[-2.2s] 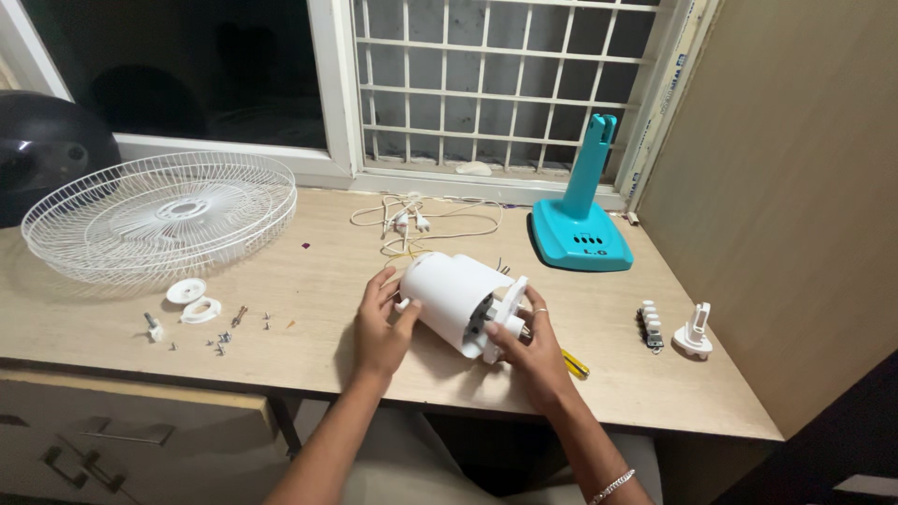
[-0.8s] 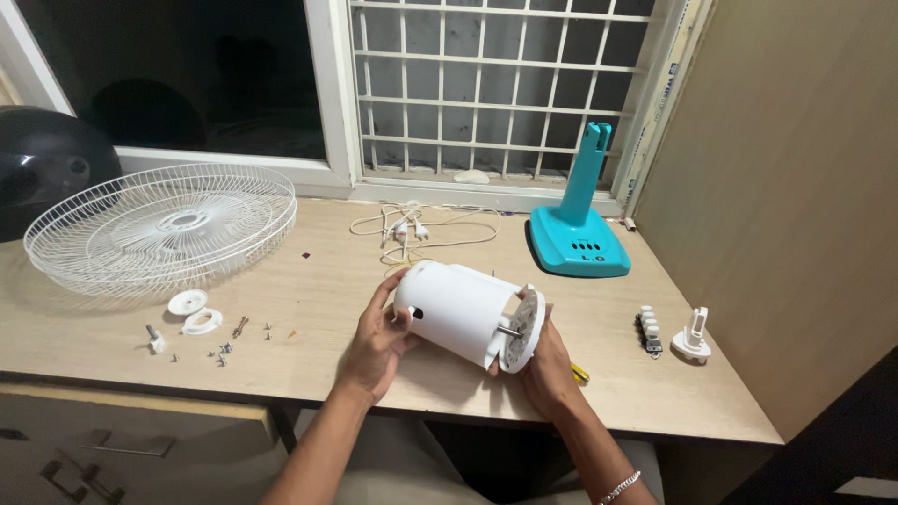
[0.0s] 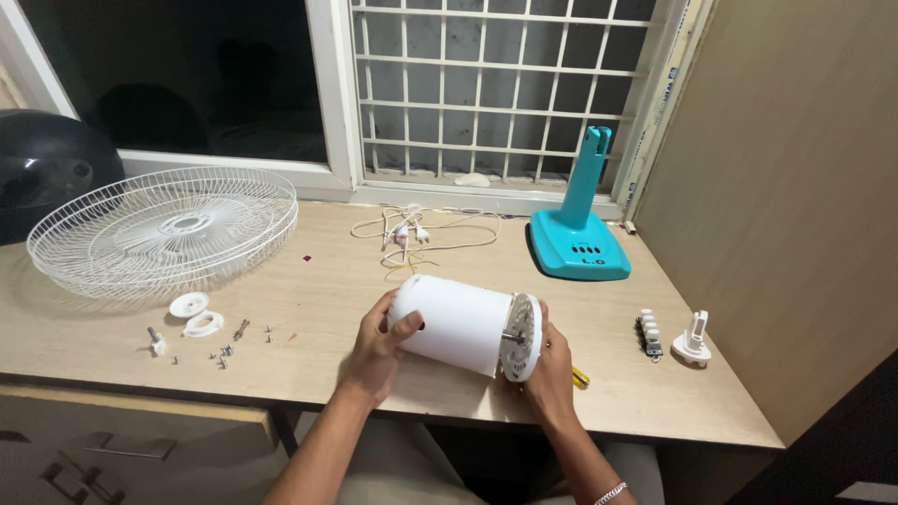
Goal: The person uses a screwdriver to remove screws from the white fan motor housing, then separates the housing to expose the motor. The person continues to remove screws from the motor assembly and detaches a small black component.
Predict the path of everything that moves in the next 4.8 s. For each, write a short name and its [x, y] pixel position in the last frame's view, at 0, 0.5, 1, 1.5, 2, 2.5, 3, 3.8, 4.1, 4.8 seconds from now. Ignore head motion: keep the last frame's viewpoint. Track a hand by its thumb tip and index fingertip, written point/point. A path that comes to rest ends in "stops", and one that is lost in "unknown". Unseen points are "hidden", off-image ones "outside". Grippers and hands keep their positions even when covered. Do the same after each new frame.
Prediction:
white cylindrical motor housing: [450, 323] [438, 321] [453, 316] [456, 306] [468, 316] [472, 318] [468, 316] [472, 306] [466, 302] [441, 289]
white perforated round motor cover: [521, 337] [510, 326] [509, 305] [486, 268] [472, 258] [480, 258] [476, 253] [540, 236] [561, 283] [566, 320]
gray metal fan motor: hidden hidden hidden hidden [467, 284] [466, 284] [460, 281] [477, 279] [469, 275] [443, 261]
left hand: [417, 320]/[421, 289] [404, 302]/[413, 296] [419, 308]/[422, 318] [429, 312]/[441, 317] [457, 342]/[447, 293] [466, 350]/[445, 291] [455, 345]/[437, 289] [456, 348]/[432, 292] [450, 340]/[432, 292] [429, 327]/[403, 285]
right hand: [541, 307]/[505, 325] [536, 315]/[503, 313] [499, 327]/[511, 302] [464, 297]/[511, 267] [458, 316]/[493, 258] [479, 295]/[522, 247] [471, 291]/[514, 247] [556, 255]/[562, 244] [579, 302]/[580, 298] [581, 344]/[605, 319]

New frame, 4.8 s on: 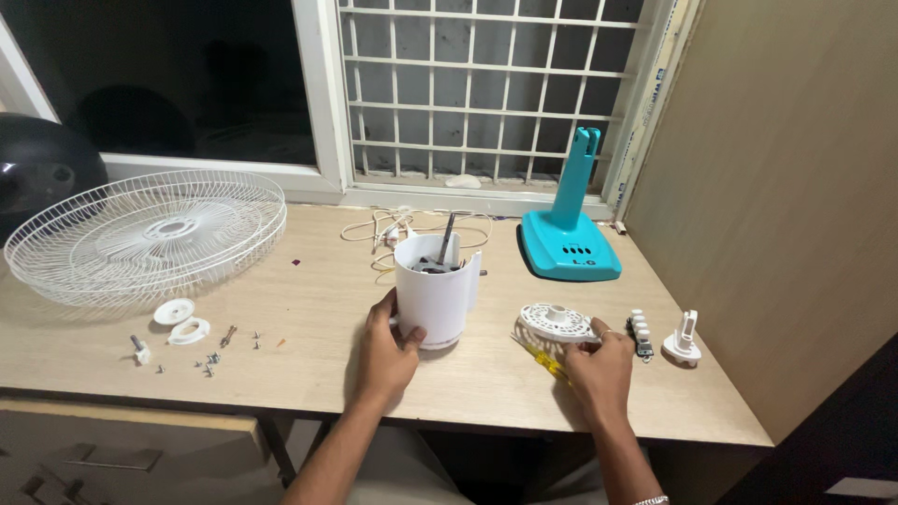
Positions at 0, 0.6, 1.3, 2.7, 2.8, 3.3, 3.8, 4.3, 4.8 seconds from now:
white cylindrical motor housing: [434, 293] [434, 294] [438, 298] [440, 284] [438, 283] [441, 297] [455, 303] stops
white perforated round motor cover: [557, 323] [552, 323] [557, 319] [586, 297] stops
gray metal fan motor: [435, 265] [436, 266] [439, 269] [441, 264] [441, 266] [446, 283] [456, 299] stops
left hand: [421, 331]/[395, 290] [424, 326]/[381, 276] [543, 357]/[528, 317] [465, 315]/[395, 260] [467, 319]/[394, 255] [472, 333]/[415, 255] [474, 340]/[425, 263] stops
right hand: [573, 347]/[597, 321] [570, 347]/[582, 322] [548, 340]/[552, 336] [498, 296]/[492, 284] [498, 298]/[491, 285] [529, 242]/[511, 268] [476, 286]/[516, 304] [476, 293]/[497, 298] [476, 268]/[484, 275]

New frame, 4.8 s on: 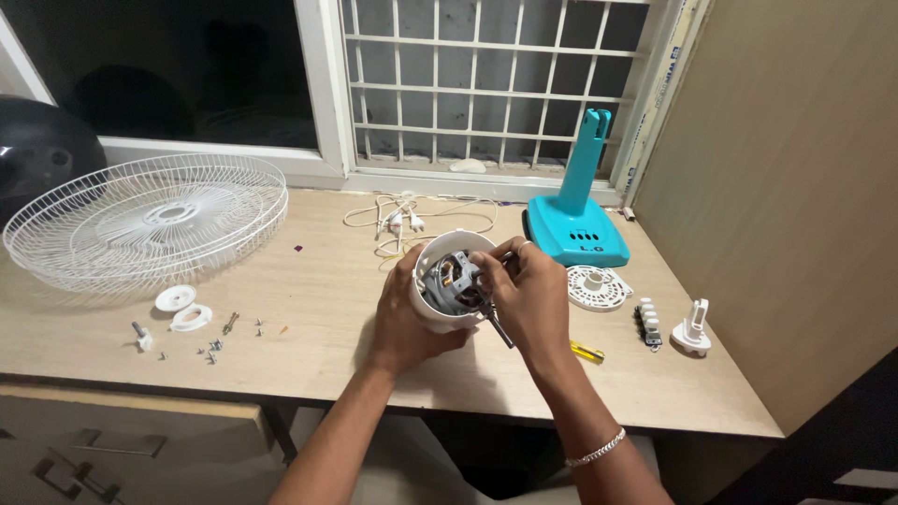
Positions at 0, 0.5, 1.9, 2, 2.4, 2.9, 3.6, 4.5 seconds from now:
white cylindrical motor housing: [452, 289] [451, 293] [456, 281] [432, 275] [357, 272] [314, 232] stops
gray metal fan motor: [456, 282] [454, 293] [530, 290] [535, 289] [509, 311] [475, 325] [458, 329] [454, 302]
left hand: [473, 328]/[420, 248] [474, 333]/[425, 254] [466, 345]/[422, 252] [445, 336]/[396, 247] [376, 316]/[314, 239] [321, 287]/[268, 242] [344, 243]/[257, 221] [462, 328]/[436, 274]
right hand: [478, 256]/[487, 263] [484, 272]/[478, 259] [636, 240]/[612, 261] [649, 239]/[630, 259] [601, 260]/[577, 282] [511, 293]/[502, 312] [460, 328]/[461, 348] [503, 319]/[489, 291]

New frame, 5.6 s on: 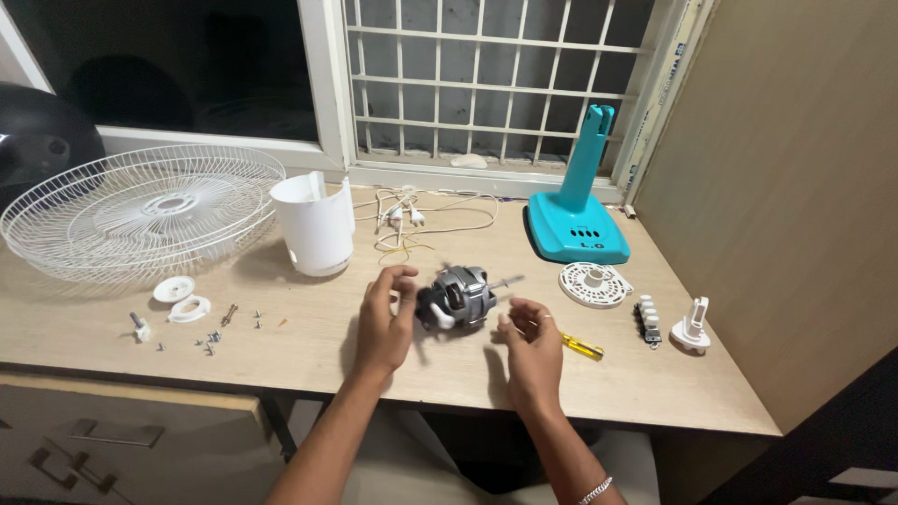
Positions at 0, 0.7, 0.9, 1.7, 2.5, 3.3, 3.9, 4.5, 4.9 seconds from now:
yellow screwdriver: [577, 345] [577, 345] [577, 345] [535, 342] [449, 343] [458, 354] stops
left hand: [414, 282]/[415, 277] [448, 304]/[443, 292] [447, 300]/[433, 285] [389, 323]/[376, 311] [417, 337]/[395, 305] [410, 306]/[412, 286] [418, 304]/[410, 292] [423, 309]/[410, 295] [424, 309]/[409, 297]
right hand: [503, 317]/[512, 303] [514, 304]/[489, 307] [488, 309]/[472, 314] [535, 348]/[542, 340] [459, 340]/[457, 339] [459, 346]/[459, 342] [459, 346]/[459, 342] [461, 346]/[462, 342] [461, 345]/[468, 341]

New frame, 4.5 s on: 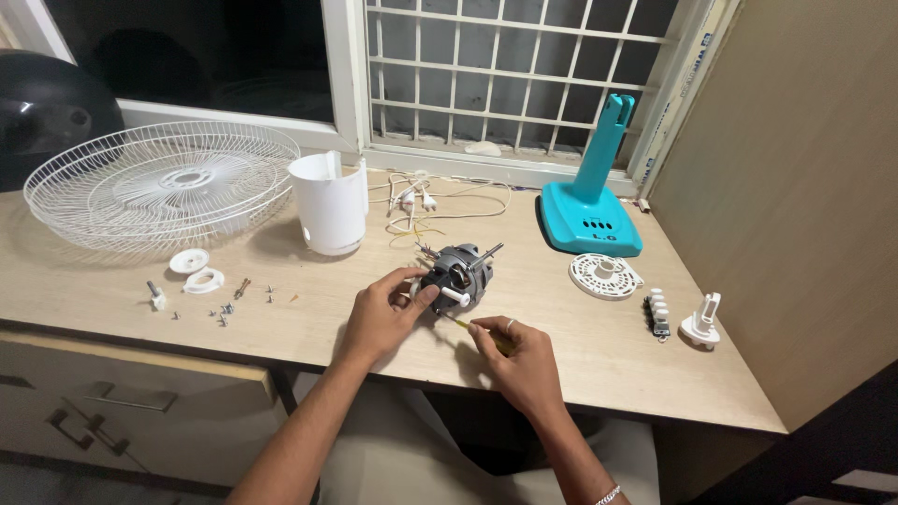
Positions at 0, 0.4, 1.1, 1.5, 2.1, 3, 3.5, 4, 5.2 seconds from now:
yellow screwdriver: [483, 331] [485, 329] [483, 327] [485, 326] [495, 325] [529, 334] [519, 333] [520, 335] [525, 345]
left hand: [438, 292]/[426, 277] [439, 292]/[425, 280] [440, 293]/[426, 280] [443, 295]/[427, 282] [439, 297]/[431, 282] [483, 308]/[459, 290] [501, 306]/[491, 269] [503, 306]/[490, 270] [495, 307]/[486, 277]
right hand: [475, 330]/[475, 326] [475, 328]/[481, 326] [474, 328]/[481, 322] [488, 334]/[488, 322] [491, 319]/[497, 312] [514, 333]/[521, 322] [508, 334]/[514, 322] [510, 334]/[515, 325] [515, 339]/[521, 337]

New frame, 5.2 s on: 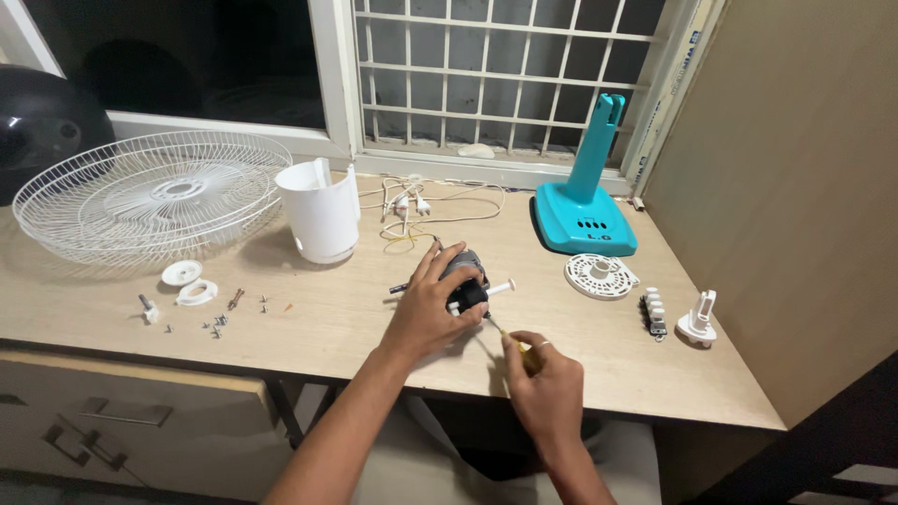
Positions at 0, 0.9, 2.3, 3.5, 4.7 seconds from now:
gray metal fan motor: [462, 282] [448, 285] stops
yellow screwdriver: [518, 348] [497, 318] [478, 327] [611, 314] [367, 322]
left hand: [487, 310]/[477, 280] [424, 302]/[426, 272] [435, 330]/[420, 279] [585, 325]/[589, 310] [300, 324]/[301, 320]
right hand: [508, 342]/[514, 339] [471, 329]/[473, 326] [465, 328]/[464, 327] [599, 318]/[608, 313] [343, 329]/[339, 316]

